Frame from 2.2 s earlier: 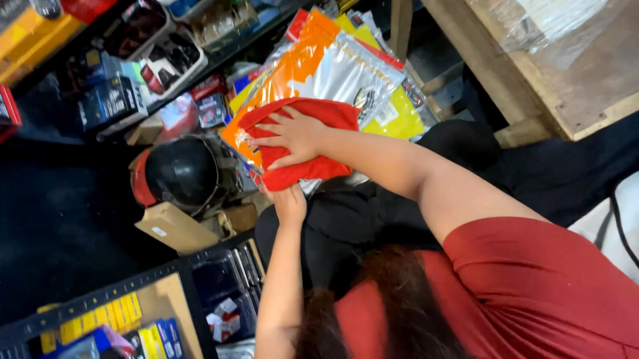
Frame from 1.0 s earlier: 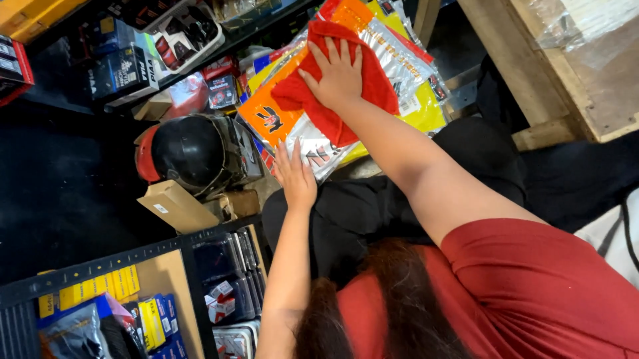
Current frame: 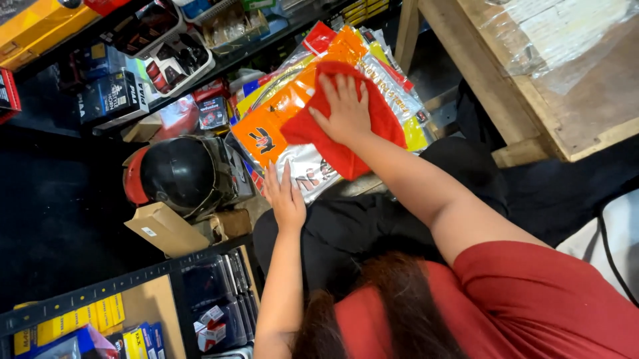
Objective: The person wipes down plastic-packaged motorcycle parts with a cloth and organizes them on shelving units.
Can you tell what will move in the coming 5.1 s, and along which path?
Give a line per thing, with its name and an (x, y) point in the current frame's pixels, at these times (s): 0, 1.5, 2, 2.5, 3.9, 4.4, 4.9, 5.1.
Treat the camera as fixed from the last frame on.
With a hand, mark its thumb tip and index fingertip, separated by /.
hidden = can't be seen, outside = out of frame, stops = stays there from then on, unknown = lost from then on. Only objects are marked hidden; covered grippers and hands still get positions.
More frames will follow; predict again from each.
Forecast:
red cloth: (344, 118) (330, 146) (343, 98) (309, 158) (298, 145) (311, 132) (382, 125) (375, 130)
orange and silver plastic package: (321, 112) (308, 113) (303, 118) (311, 117) (338, 127) (335, 124) (329, 141) (329, 141)
left hand: (295, 185)/(287, 164) (311, 190)/(266, 170) (317, 194)/(263, 168) (311, 196)/(260, 173) (332, 207)/(277, 179) (334, 205)/(277, 173) (336, 205)/(284, 176) (338, 205)/(290, 174)
right hand: (312, 114)/(319, 82) (310, 169)/(300, 136) (316, 105)/(323, 69) (283, 194)/(272, 155) (268, 164)/(256, 149) (286, 145)/(271, 130) (353, 105)/(365, 94) (345, 122)/(352, 92)

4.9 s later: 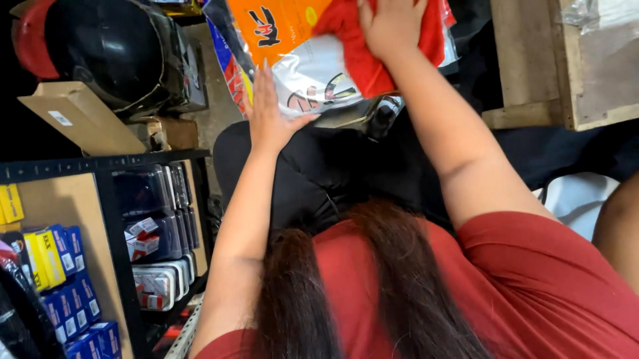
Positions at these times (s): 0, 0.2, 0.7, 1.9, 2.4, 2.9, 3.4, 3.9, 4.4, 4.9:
red cloth: (384, 40) (377, 42) (368, 37) (361, 41) (353, 16) outside (315, 35) (356, 60) (399, 21) (415, 50)
orange and silver plastic package: (324, 40) (325, 39) (328, 34) (344, 16) (342, 12) (335, 28) (343, 9) (331, 19) stops
left hand: (314, 120)/(263, 69) (315, 120)/(270, 69) (313, 119)/(280, 69) (318, 113)/(276, 67) (317, 115)/(265, 67) (320, 112)/(271, 60) (314, 107)/(279, 58) (311, 109)/(266, 56) (315, 109)/(277, 61) (302, 113)/(267, 64)
right hand: (361, 4)/outside (348, 21)/outside (333, 26)/outside (327, 48)/(337, 2) (315, 2)/outside outside (289, 50)/(274, 2) (344, 70)/(346, 35) (373, 12)/outside (389, 30)/(392, 20)

